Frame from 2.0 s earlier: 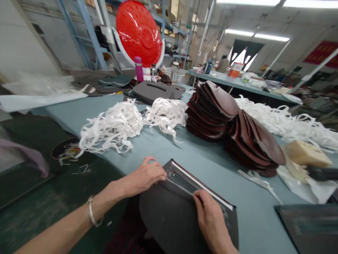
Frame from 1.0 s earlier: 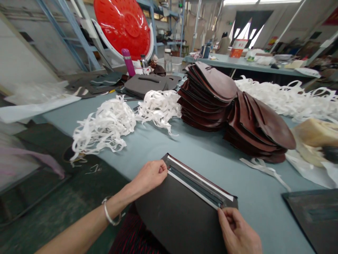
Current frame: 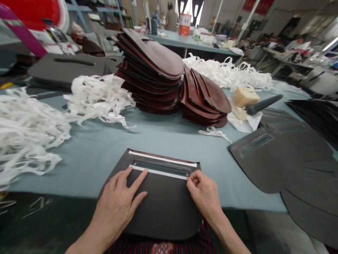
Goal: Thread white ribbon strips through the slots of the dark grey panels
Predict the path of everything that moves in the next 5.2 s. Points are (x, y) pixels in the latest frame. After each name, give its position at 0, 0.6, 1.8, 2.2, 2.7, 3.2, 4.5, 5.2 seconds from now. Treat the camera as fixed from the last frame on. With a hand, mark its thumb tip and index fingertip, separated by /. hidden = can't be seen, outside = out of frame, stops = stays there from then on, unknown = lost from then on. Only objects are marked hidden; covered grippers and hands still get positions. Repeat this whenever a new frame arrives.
dark grey slotted panel with brown reverse: (158, 198) (158, 198) (149, 190) (147, 181) (146, 185) (156, 186) (156, 185) (153, 184)
white ribbon strip: (160, 173) (163, 173) (142, 171) (137, 167) (150, 174) (138, 169) (147, 171) (145, 169)
left hand: (142, 190)/(145, 171) (164, 193)/(165, 174) (111, 162)/(111, 150) (118, 163)/(115, 159) (116, 164)/(119, 156) (116, 164)/(123, 157) (139, 173)/(147, 166) (132, 173)/(131, 157)
right hand: (191, 179)/(192, 185) (190, 179)/(191, 183) (160, 172)/(162, 172) (154, 168)/(159, 171) (129, 157)/(124, 156) (170, 180)/(160, 175) (172, 182)/(166, 175) (172, 183)/(167, 179)

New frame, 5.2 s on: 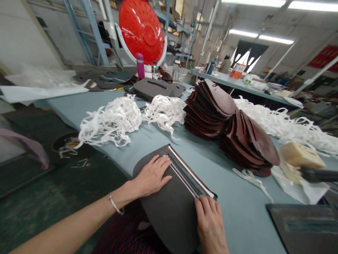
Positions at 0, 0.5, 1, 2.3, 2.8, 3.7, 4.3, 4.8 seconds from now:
dark grey slotted panel with brown reverse: (172, 198) (179, 183) (182, 174) (177, 173) stops
white ribbon strip: (183, 180) (191, 189) (178, 188) hidden (171, 178) stops
white ribbon strip: hidden hidden hidden (188, 181) (185, 186) (169, 185) stops
left hand: (170, 178)/(173, 164) (176, 186)/(175, 169) (174, 155)/(184, 156) (188, 181)/(192, 171) (166, 173)/(165, 178) (142, 169)/(143, 172) (143, 168)/(142, 171) (145, 173)/(149, 170)

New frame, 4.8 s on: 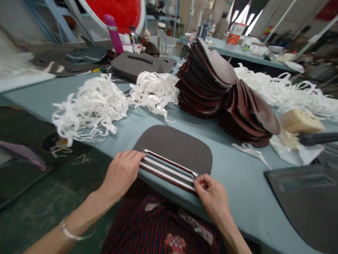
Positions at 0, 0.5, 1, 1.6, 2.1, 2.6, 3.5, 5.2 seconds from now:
dark grey slotted panel with brown reverse: (173, 155) (173, 155) (173, 155) (179, 149) (177, 148) (180, 150) (180, 154) (271, 93)
white ribbon strip: (170, 162) (170, 162) (170, 162) (170, 151) (168, 151) (181, 163) (173, 157) hidden
white ribbon strip: (169, 169) (169, 170) (169, 169) (166, 157) (165, 158) (152, 152) (172, 167) hidden
left hand: (141, 161)/(146, 158) (149, 178)/(156, 163) (150, 178)/(156, 163) (157, 159)/(159, 149) (150, 153)/(151, 147) (149, 153)/(150, 144) (153, 154)/(154, 148) (268, 87)/(255, 92)
right hand: (196, 181)/(197, 189) (199, 183)/(198, 188) (199, 184)/(199, 188) (182, 167)/(178, 169) (185, 162)/(182, 166) (162, 150)/(157, 150) (197, 187)/(192, 186) (324, 234)/(319, 229)

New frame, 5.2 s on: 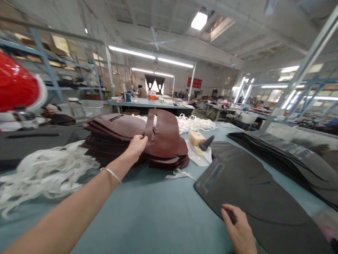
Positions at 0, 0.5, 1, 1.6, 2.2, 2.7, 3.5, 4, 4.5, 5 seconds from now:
dark grey slotted panel with brown reverse: (165, 134) (165, 142) stops
dark grey slotted panel with brown reverse: (232, 194) (272, 216) outside outside outside outside outside stops
white ribbon strip: hidden hidden hidden hidden hidden hidden (79, 197) (86, 207) (114, 237) outside
left hand: (151, 137)/(150, 140) (140, 195)/(140, 195) (109, 231)/(113, 226) outside/(75, 252) outside outside/(42, 252) (64, 223)/(71, 217) (54, 196)/(62, 178) (107, 225)/(113, 219) outside
right hand: (223, 212)/(224, 208) (234, 203)/(232, 200) outside (152, 230)/(153, 222) unknown

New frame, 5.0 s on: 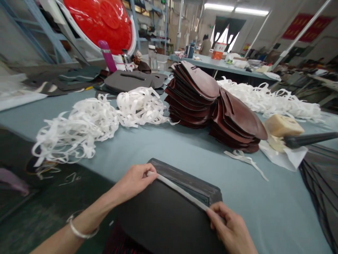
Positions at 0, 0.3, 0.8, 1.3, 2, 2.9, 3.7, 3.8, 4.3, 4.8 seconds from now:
dark grey slotted panel with brown reverse: (166, 212) (166, 212) (166, 212) (166, 212) (166, 212) (166, 200) (172, 211) (173, 211) (169, 209) (170, 212)
white ribbon strip: (181, 190) (183, 178) (184, 177) (185, 176) (180, 171) (192, 180) (186, 179) (188, 179) (182, 177) (182, 176)
left hand: (156, 174)/(155, 179) (154, 162)/(153, 166) (153, 161)/(151, 165) (149, 172)/(159, 165) (171, 184)/(177, 170) (158, 165)/(167, 153) (160, 165)/(167, 157) (160, 165)/(167, 157) (170, 174)/(177, 166) (173, 180)/(180, 173)
right hand: (209, 209)/(211, 221) (211, 191)/(212, 198) (212, 189)/(213, 197) (218, 192)/(217, 196) (203, 188)/(197, 180) (170, 161)/(163, 157) (219, 208)/(208, 197) (221, 209)/(211, 199) (194, 182)/(190, 182) (192, 173)/(189, 176)

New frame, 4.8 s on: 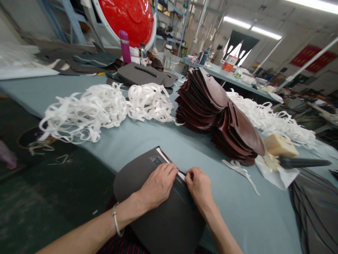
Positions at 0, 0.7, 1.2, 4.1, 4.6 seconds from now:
dark grey slotted panel with brown reverse: (164, 208) (158, 209) (157, 205) (159, 160) (159, 160)
white ribbon strip: (181, 176) (181, 177) (194, 191) hidden (191, 177)
white ribbon strip: hidden hidden hidden (117, 113) (149, 153)
left hand: (173, 178)/(180, 172) (173, 178)/(179, 172) (155, 157)/(166, 154) (105, 114)/(111, 100) (105, 117)/(108, 113)
right hand: (190, 174)/(187, 177) (201, 204)/(194, 195) (173, 165)/(169, 159) (115, 110)/(113, 112) (168, 162)/(168, 169)

